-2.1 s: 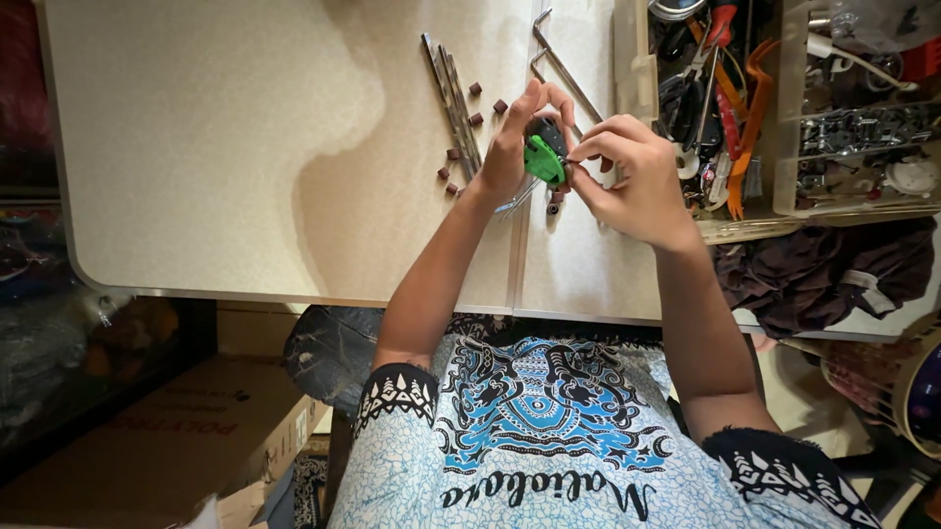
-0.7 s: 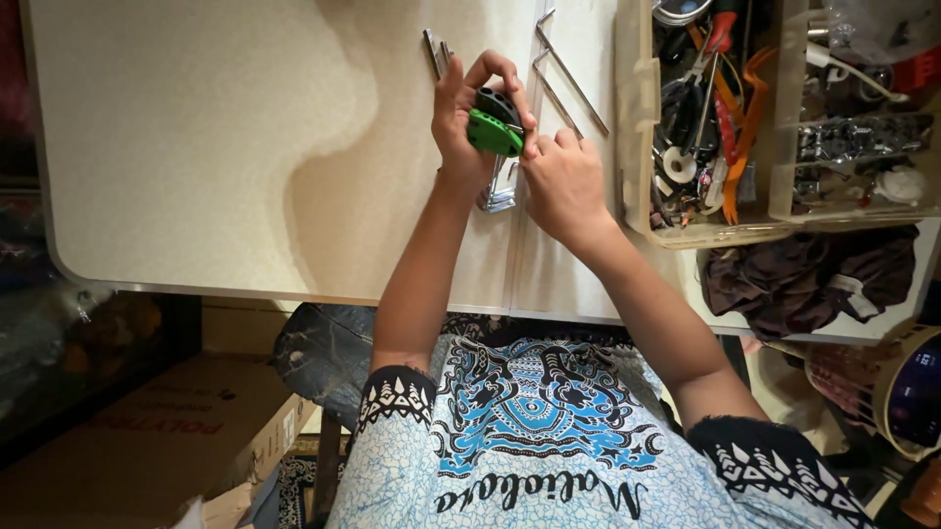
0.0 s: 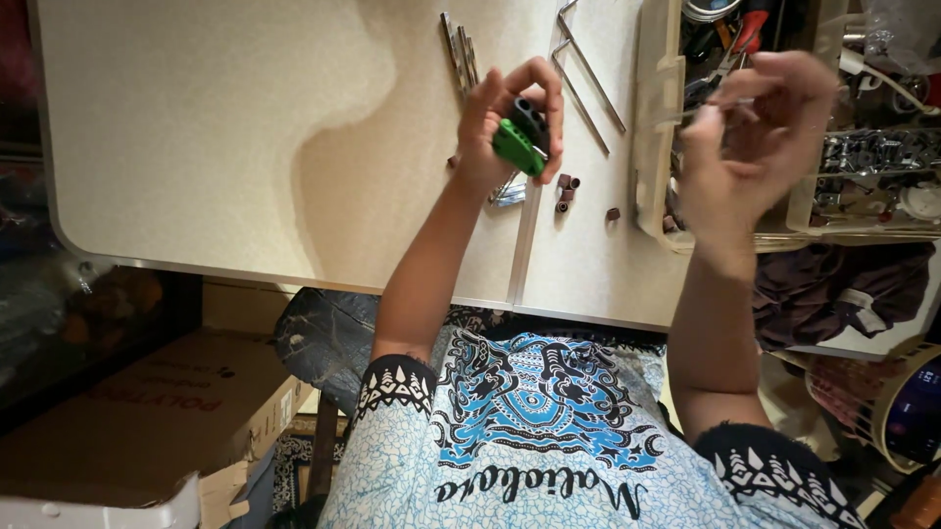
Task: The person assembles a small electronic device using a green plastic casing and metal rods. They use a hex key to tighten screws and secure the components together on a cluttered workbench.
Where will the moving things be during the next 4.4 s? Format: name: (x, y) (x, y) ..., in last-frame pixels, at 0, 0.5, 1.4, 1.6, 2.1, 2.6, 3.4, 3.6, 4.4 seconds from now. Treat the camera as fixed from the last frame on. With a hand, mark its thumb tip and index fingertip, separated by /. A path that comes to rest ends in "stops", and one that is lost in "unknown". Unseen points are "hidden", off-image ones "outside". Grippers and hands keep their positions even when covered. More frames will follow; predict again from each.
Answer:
green and black hex key holder: (520, 140) (550, 153) (564, 155) (566, 156) (561, 154) (566, 155) (560, 146) stops
thin metal hex key: (688, 113) (660, 142) (652, 136) (648, 139) (638, 122) (596, 136) (572, 139) (570, 141) (556, 168)
left hand: (486, 68)/(549, 105) (544, 96)/(577, 127) (565, 84)/(589, 130) (568, 83)/(591, 126) (572, 94)/(574, 126) (577, 86)/(584, 131) (559, 77)/(575, 115) stops
right hand: (711, 103)/(754, 70) (693, 127)/(735, 114) (677, 126)/(725, 122) (669, 129)/(716, 123) (668, 131)/(701, 106) (647, 142)/(645, 112) (585, 171)/(636, 77) (578, 177)/(623, 81) (577, 180)/(621, 83)

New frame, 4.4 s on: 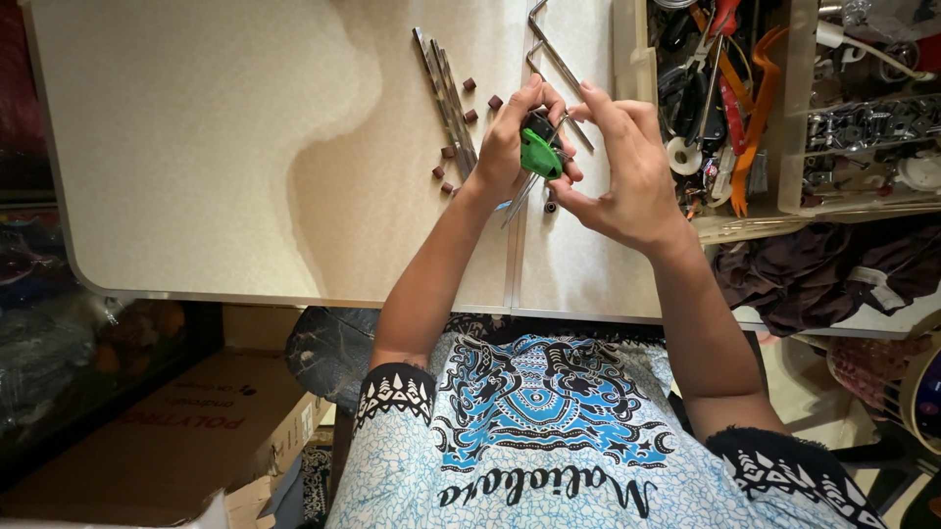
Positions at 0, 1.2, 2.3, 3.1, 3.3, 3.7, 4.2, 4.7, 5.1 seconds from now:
green and black hex key holder: (540, 148) (542, 147) (540, 155) (543, 160) (544, 162) (546, 165) (546, 164) (513, 156) (514, 186)
left hand: (528, 79)/(552, 117) (528, 77)/(552, 116) (529, 95)/(551, 127) (543, 110)/(554, 134) (540, 108)/(555, 133) (543, 109)/(555, 132) (545, 108)/(560, 131) (489, 94)/(526, 125) (515, 141)/(539, 168)
right hand: (560, 179)/(588, 82) (556, 174)/(572, 112) (575, 170)/(573, 155) (572, 175)/(574, 162) (570, 175)/(572, 166) (579, 178)/(575, 168) (576, 176)/(575, 168) (584, 161)/(593, 146) (573, 161)/(569, 142)

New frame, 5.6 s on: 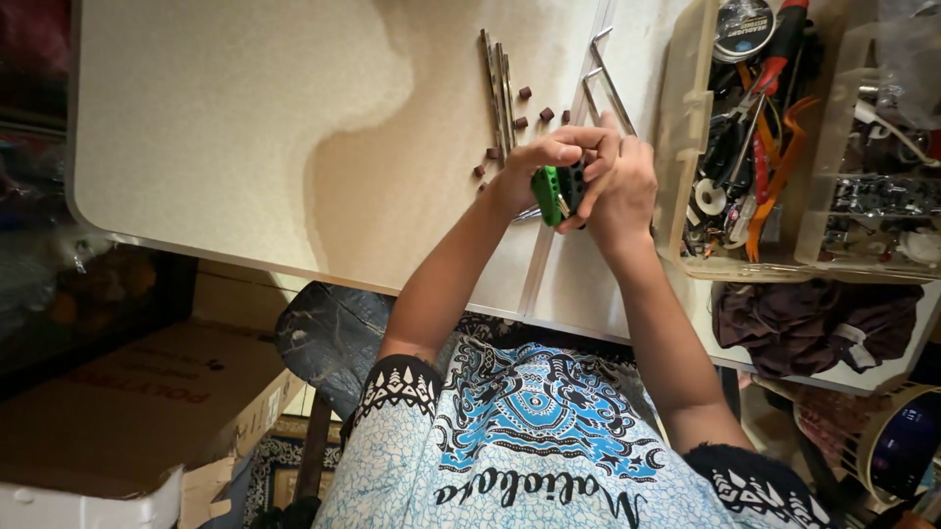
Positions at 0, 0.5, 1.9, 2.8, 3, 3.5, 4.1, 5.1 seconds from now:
green and black hex key holder: (557, 193) (549, 192) (574, 198) (581, 183) (584, 184) (550, 171) (551, 164) (524, 135)
medium metal hex key: (598, 118) (601, 100) (667, 166) (637, 177) hidden hidden hidden hidden
left hand: (569, 149)/(584, 174) (555, 153)/(574, 175) (603, 154)/(608, 171) (610, 131)/(616, 153) (603, 118)/(610, 156) (556, 102)/(571, 165) (557, 101)/(574, 151) (524, 111)/(528, 91)
right hand: (583, 156)/(607, 114) (615, 148)/(619, 124) (598, 189)/(602, 178) (612, 197)/(652, 138) (628, 239)/(655, 189) (678, 318)/(708, 279) (669, 317)/(689, 292) (593, 179)/(613, 159)

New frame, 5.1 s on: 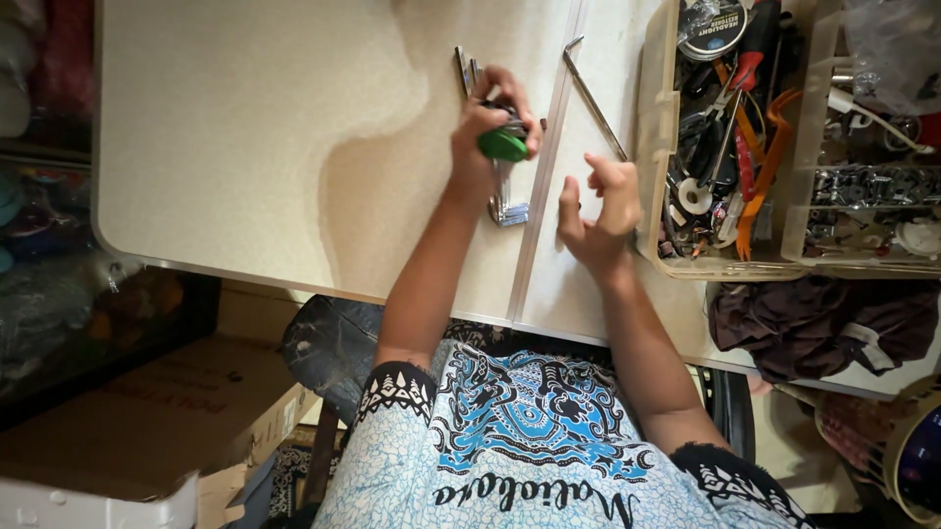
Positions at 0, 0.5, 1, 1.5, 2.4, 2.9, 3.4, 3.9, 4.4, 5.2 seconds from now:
green and black hex key holder: (503, 135) (489, 130) (501, 130) (507, 132) (517, 138) (563, 182) (579, 197) (582, 202) (563, 222) (565, 207)
long metal hex key: (594, 103) (591, 102) (591, 108) (588, 128) (640, 115) (737, 146) (705, 169) (699, 180) (670, 193) (668, 154)
left hand: (501, 112)/(505, 93) (485, 107)/(489, 88) (494, 103)/(503, 90) (502, 106)/(511, 95) (511, 108)/(522, 101) (571, 136)/(589, 153) (599, 151)/(604, 169) (606, 156)/(607, 181) (594, 207)/(594, 225) (598, 178)/(579, 203)
right hand: (573, 175)/(590, 154) (600, 155)/(604, 112) (604, 158)/(605, 105) (593, 160)/(605, 111) (711, 193)/(716, 200) (666, 176)/(674, 173) (647, 172)/(653, 173) (633, 183)/(638, 182) (604, 203)/(614, 194) (644, 165)/(743, 120)

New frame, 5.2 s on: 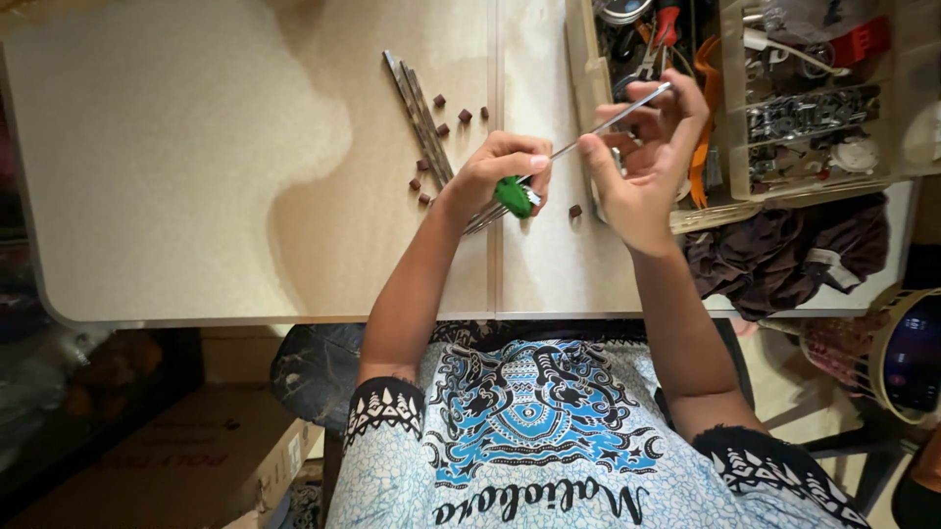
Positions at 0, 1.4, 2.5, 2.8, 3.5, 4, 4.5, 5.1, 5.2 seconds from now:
green and black hex key holder: (516, 195) (513, 194) (515, 184) (518, 182) (543, 141) (546, 132) (544, 139) stops
long metal hex key: (606, 123) (528, 167) (496, 221) hidden hidden hidden hidden hidden hidden
left hand: (542, 161)/(529, 188) (532, 149)/(531, 183) (507, 130)/(529, 167) (513, 135)/(535, 144) (526, 162)/(562, 101) (528, 146)/(547, 78) (552, 177)/(566, 116) (553, 185)/(559, 136) (548, 183)/(557, 131)
right hand: (585, 139)/(667, 77) (578, 176)/(583, 116) (526, 214)/(531, 152) (532, 206)/(529, 159) (557, 170)/(569, 122) (554, 165)/(574, 116) (552, 168)/(567, 121) (564, 164)/(563, 105) (564, 164)/(563, 105)

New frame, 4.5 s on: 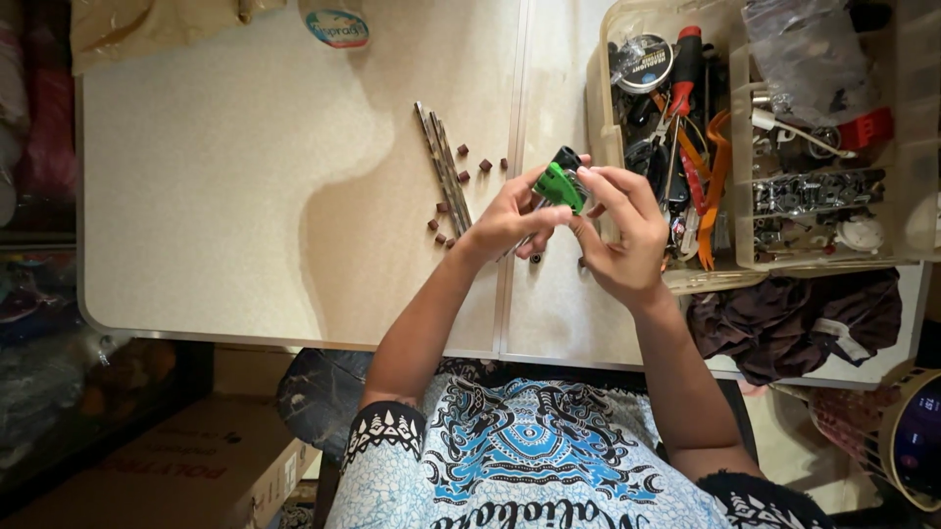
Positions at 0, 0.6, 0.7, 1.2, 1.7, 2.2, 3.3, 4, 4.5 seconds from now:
green and black hex key holder: (562, 182) (557, 180) (558, 181) (454, 129) (439, 127) (447, 118) (448, 138) (452, 155) (499, 184)
thick metal hex key: (456, 181) (456, 181) (456, 181) (456, 181) (456, 181) (456, 181) (466, 157) (566, 171) (660, 190)
left hand: (566, 217)/(583, 164) (567, 224)/(575, 181) (563, 223)/(573, 176) (433, 161)/(475, 117) (411, 151)/(451, 148) (416, 144)/(478, 98) (401, 177)/(482, 110) (410, 137)/(455, 103) (462, 164)/(527, 139)
right hand: (567, 209)/(583, 168) (579, 206)/(580, 154) (578, 206)/(580, 154) (563, 201)/(582, 160) (510, 235)/(505, 227) (495, 232)/(484, 225) (490, 229)/(489, 222) (638, 182)/(644, 177) (705, 166)/(737, 139)

